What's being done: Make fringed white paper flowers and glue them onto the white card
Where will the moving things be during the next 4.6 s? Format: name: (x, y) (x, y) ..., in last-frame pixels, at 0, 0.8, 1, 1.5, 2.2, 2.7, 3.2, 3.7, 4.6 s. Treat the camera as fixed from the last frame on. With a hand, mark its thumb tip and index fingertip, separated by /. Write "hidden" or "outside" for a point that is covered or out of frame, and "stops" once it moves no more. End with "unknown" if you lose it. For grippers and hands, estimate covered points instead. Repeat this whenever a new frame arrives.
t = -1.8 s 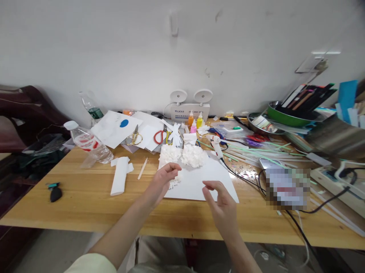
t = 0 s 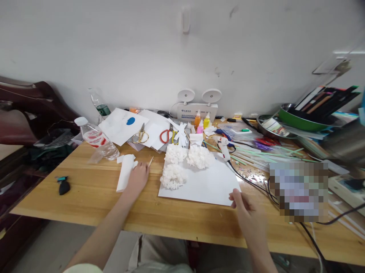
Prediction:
thin wooden stick: (148, 167) (204, 200) (200, 195) (193, 186) (193, 185) (194, 185) (253, 202) (267, 212) (253, 203)
left hand: (148, 167)/(148, 168) (183, 185)/(183, 182) (180, 178)/(181, 179) (179, 177)/(180, 178) (181, 175)/(180, 177) (181, 176)/(181, 177) (184, 185)/(189, 183) (187, 182)/(187, 184) (138, 149)/(139, 151)
right hand: (233, 191)/(232, 195) (201, 201)/(196, 198) (197, 196)/(193, 193) (190, 186)/(185, 183) (192, 184)/(188, 182) (193, 184)/(189, 182) (249, 199)/(246, 198) (263, 207)/(259, 205) (249, 200)/(246, 197)

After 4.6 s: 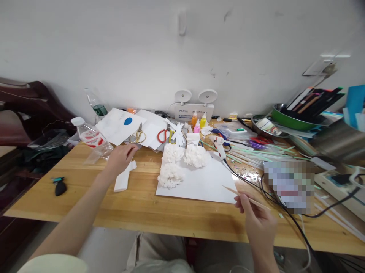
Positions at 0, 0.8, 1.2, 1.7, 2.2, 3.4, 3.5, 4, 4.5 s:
thin wooden stick: (246, 199) (224, 185) stops
small white paper piece: hidden hidden hidden hidden (176, 113) (188, 164) (188, 164) (187, 167) (187, 168)
left hand: (135, 149)/(136, 151) (145, 163)/(146, 164) (159, 147)/(165, 147) (179, 132)/(181, 133) (176, 116)/(179, 120) (185, 165)/(186, 168) stops
right hand: (242, 196)/(240, 193) (229, 190)/(229, 184) (237, 195)/(237, 190) (239, 193)/(237, 189) (240, 192)/(238, 189) (191, 163)/(190, 164) (191, 164)/(190, 165) (190, 167)/(190, 169) (188, 169)/(188, 170)

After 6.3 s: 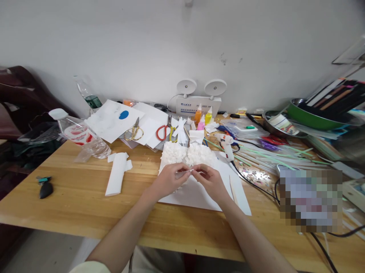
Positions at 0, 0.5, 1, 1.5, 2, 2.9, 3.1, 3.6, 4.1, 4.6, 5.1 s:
left hand: (190, 173)/(192, 175) (187, 172)/(189, 175) (187, 171)/(189, 172) (187, 171)/(190, 172) (189, 172)/(190, 174) (187, 172)/(189, 173) (188, 171)/(190, 173) (188, 171)/(193, 172) (188, 173)/(194, 168) (188, 172)/(189, 174) (186, 171)/(188, 173)

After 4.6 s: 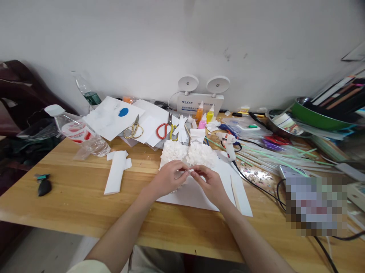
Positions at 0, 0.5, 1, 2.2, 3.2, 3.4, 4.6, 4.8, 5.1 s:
left hand: (189, 172)/(189, 174) (187, 171)/(188, 172) (189, 170)/(191, 170) (189, 171)/(191, 169) (189, 171)/(191, 172) (189, 171)/(192, 171) (191, 171)/(196, 170) (191, 173)/(196, 164) (190, 170)/(193, 167)

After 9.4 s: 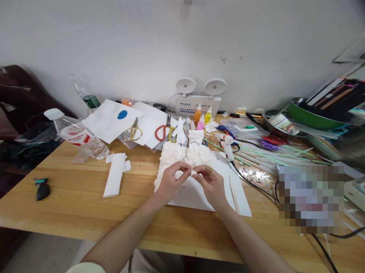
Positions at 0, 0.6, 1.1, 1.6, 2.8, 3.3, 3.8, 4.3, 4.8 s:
small white paper piece: (193, 172) (193, 173) (195, 171) (196, 171) (196, 170) (195, 171) (186, 163) stops
white hot glue gun: (227, 147) (227, 147) (227, 147) (227, 147) (227, 147) (227, 147) (227, 147) (238, 138) (235, 161)
left hand: (191, 171)/(192, 170) (192, 170)/(189, 169) (192, 171)/(194, 171) (194, 174)/(195, 172) (195, 176)/(194, 172) (195, 175)/(194, 169) (185, 165)/(185, 163) stops
right hand: (194, 174)/(195, 174) (194, 174)/(195, 171) (195, 172)/(197, 171) (196, 172)/(196, 169) (198, 172)/(198, 172) (196, 173)/(196, 173) (221, 150)/(227, 147) (231, 146)/(232, 151) (229, 168)/(223, 171)

